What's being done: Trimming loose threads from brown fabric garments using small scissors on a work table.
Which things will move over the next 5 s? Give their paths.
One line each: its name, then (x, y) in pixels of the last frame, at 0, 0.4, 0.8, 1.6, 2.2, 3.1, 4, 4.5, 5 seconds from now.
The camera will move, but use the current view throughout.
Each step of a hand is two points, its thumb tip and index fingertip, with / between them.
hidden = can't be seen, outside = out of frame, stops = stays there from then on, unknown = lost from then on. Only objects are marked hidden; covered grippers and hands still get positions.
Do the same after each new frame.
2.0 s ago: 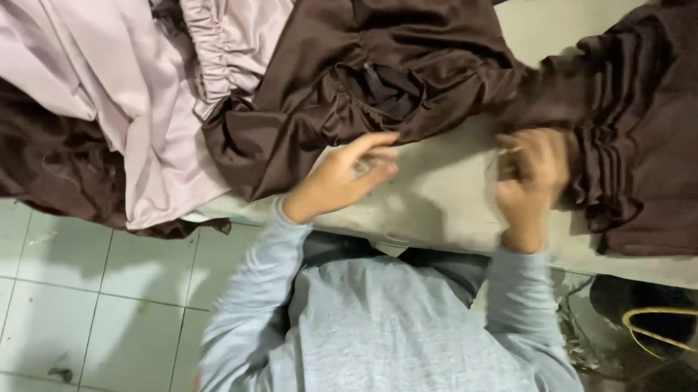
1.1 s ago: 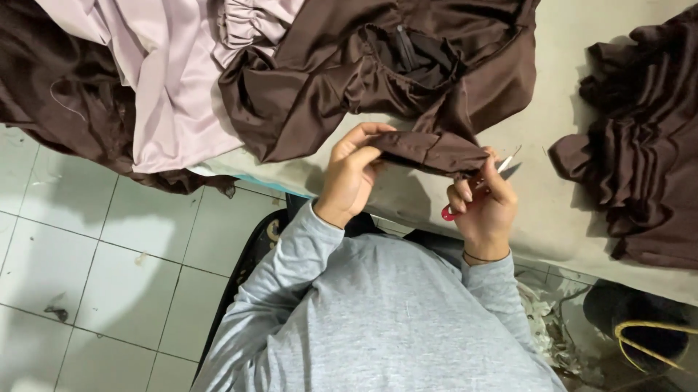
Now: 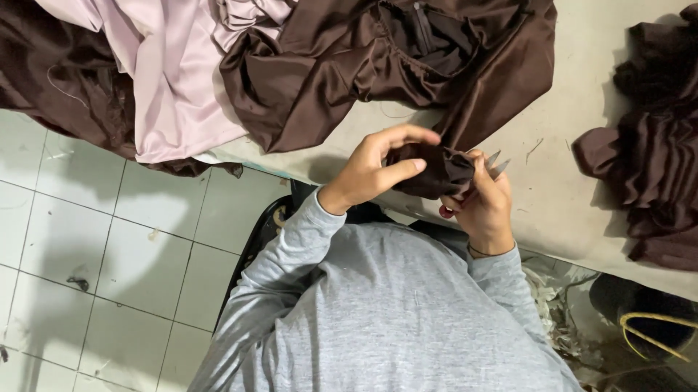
small red thread snips: (480, 181) (473, 178) (492, 165) (534, 165) (557, 165) (469, 163) (443, 166) (477, 167) (507, 168)
brown satin dress: (414, 60) (415, 63) (414, 63) (417, 51) (409, 43) (437, 65) (436, 51) (431, 52) (414, 34)
left hand: (425, 163)/(440, 134) (434, 154)/(443, 162) (430, 143)/(441, 151) (326, 119)/(329, 110) (282, 98)/(255, 77) (357, 161)/(349, 169) (312, 110)/(312, 100) (320, 152)/(331, 153) (336, 148)/(306, 118)
right hand: (484, 159)/(466, 169) (468, 155)/(458, 168) (497, 140)/(481, 141) (689, 174)/(693, 179) (547, 150)/(549, 142) (455, 136)/(445, 131) (434, 161)/(427, 153) (382, 163)/(375, 143) (487, 151)/(523, 124)

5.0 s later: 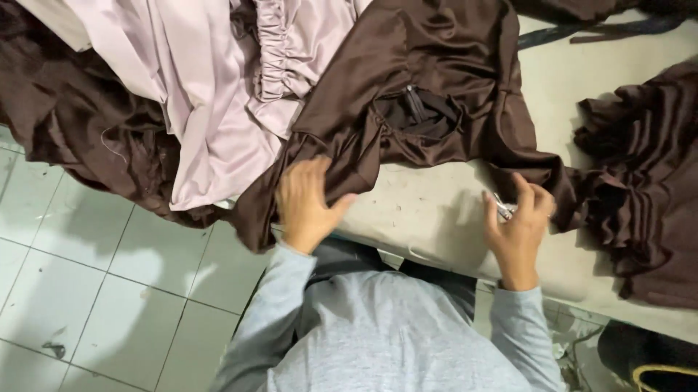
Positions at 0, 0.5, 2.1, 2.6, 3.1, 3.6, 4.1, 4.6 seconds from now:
small red thread snips: (503, 209) (515, 220) stops
brown satin dress: (414, 103) (433, 128) hidden hidden (418, 139) (404, 153) (408, 160) (409, 164)
left hand: (349, 195)/(324, 170) (413, 234)/(417, 233) unknown
right hand: (482, 195)/(510, 172) (395, 235)/(395, 233) unknown

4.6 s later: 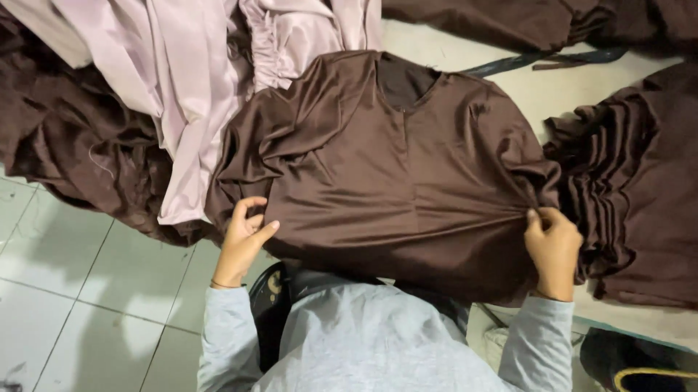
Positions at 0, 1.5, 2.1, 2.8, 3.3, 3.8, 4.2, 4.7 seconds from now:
small red thread snips: (496, 238) (496, 238) (496, 238) (481, 234) hidden hidden hidden hidden
brown satin dress: (398, 185) outside outside stops
brown satin dress: (649, 185) (649, 185) (649, 185) (649, 185) (649, 185) (697, 195) outside (540, 205)
left hand: (276, 224)/(266, 205) outside (366, 81)/(369, 56) (393, 162)/(397, 142) (393, 163)/(397, 143) (395, 164)/(399, 148) (419, 179)/(420, 178) (431, 165)/(433, 161)
right hand: (531, 216)/(534, 217) outside (522, 149)/(541, 130) (468, 234)/(488, 216) (625, 197)/(667, 202) (651, 201)/(653, 202) (642, 206)/(639, 203) (425, 211)/(416, 202)

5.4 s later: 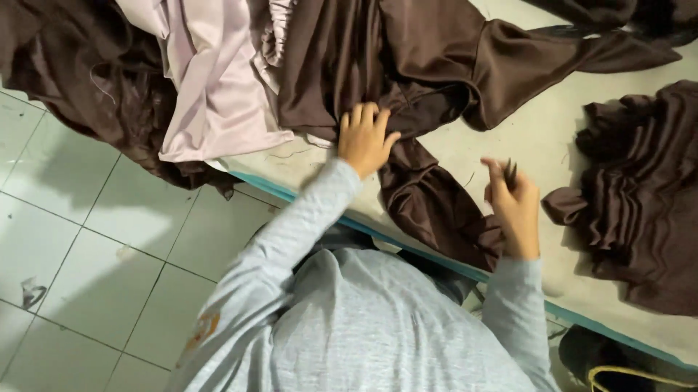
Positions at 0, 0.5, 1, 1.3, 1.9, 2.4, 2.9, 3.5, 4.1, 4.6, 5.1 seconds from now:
small red thread snips: (509, 180) (462, 125) (474, 125) (475, 118) (467, 99) (471, 99) (550, 40) (579, 23) (552, 35) (547, 29) (565, 35)
brown satin dress: (409, 87) (417, 96) (431, 86) (430, 78) (409, 66) (405, 73) (415, 78) (445, 53) (440, 50) (441, 59) (444, 59)
left hand: (398, 135)/(386, 114) (394, 136)/(388, 113) (415, 129)/(416, 121) (418, 126)/(421, 117) (419, 129)/(418, 128) (424, 112)/(422, 115) outside (510, 31)/outside outside outside outside
right hand: (492, 163)/(481, 162) (443, 129)/(460, 125) (457, 128)/(460, 126) (458, 123)/(460, 120) (444, 94)/(441, 93) (451, 92)/(446, 92) (509, 30)/(509, 12) outside/(547, 3) (517, 12)/outside (510, 11)/outside (541, 0)/(542, 6)

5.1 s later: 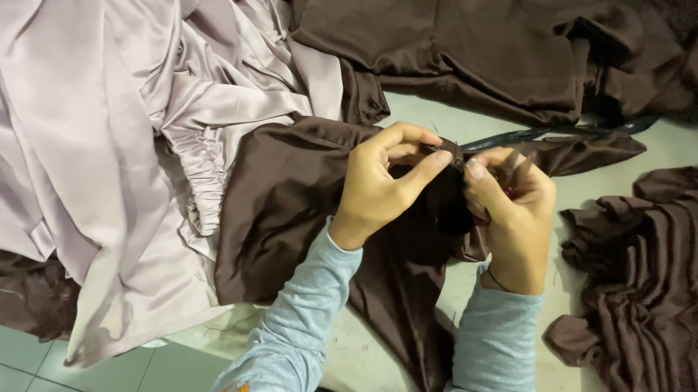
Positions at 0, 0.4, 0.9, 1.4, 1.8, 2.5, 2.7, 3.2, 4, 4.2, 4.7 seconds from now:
small red thread snips: (508, 185) (509, 192) (500, 206) (502, 211) (541, 211) (524, 194) (525, 178) (489, 198) (536, 170) (505, 189) (494, 189)
left hand: (443, 151)/(441, 136) (440, 161)/(441, 133) (444, 177)/(461, 151) (449, 186)/(468, 160) (446, 185)/(461, 163) (446, 173)/(429, 178) (437, 160)/(433, 132) (425, 145)/(430, 133) (429, 154)/(439, 148) (435, 156)/(448, 146) (445, 161)/(464, 146)
right hand: (470, 164)/(473, 167) (491, 179)/(503, 137) (469, 192)/(493, 182) (469, 196)/(487, 188) (480, 202)/(524, 159) (480, 184)/(496, 212) (495, 151)/(497, 160) (460, 188)/(475, 174) (524, 156)/(524, 117) (483, 169)/(504, 140) (468, 168)/(487, 171)

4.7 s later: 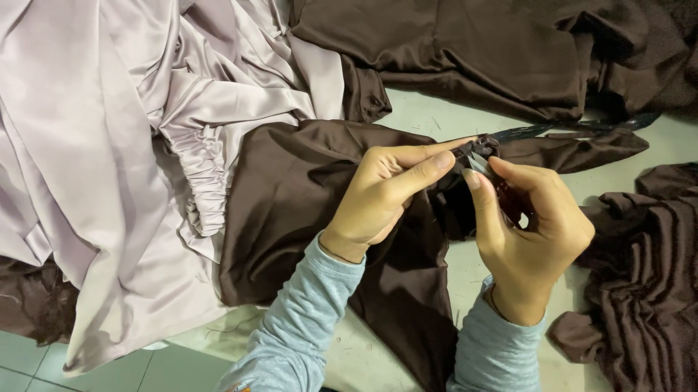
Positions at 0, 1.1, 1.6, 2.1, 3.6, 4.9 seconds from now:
small red thread snips: (499, 187) (504, 179) (522, 195) (533, 142) (504, 194) (505, 186)
left hand: (450, 160)/(469, 144) (461, 160)/(487, 144) (461, 163)/(462, 169) (446, 151)/(451, 161) (459, 165)/(467, 161) (442, 154)/(447, 144)
right hand: (473, 167)/(492, 169) (486, 163)/(501, 167) (469, 178)/(478, 190) (537, 139)/(516, 169) (478, 173)/(495, 167) (499, 184)/(498, 134)

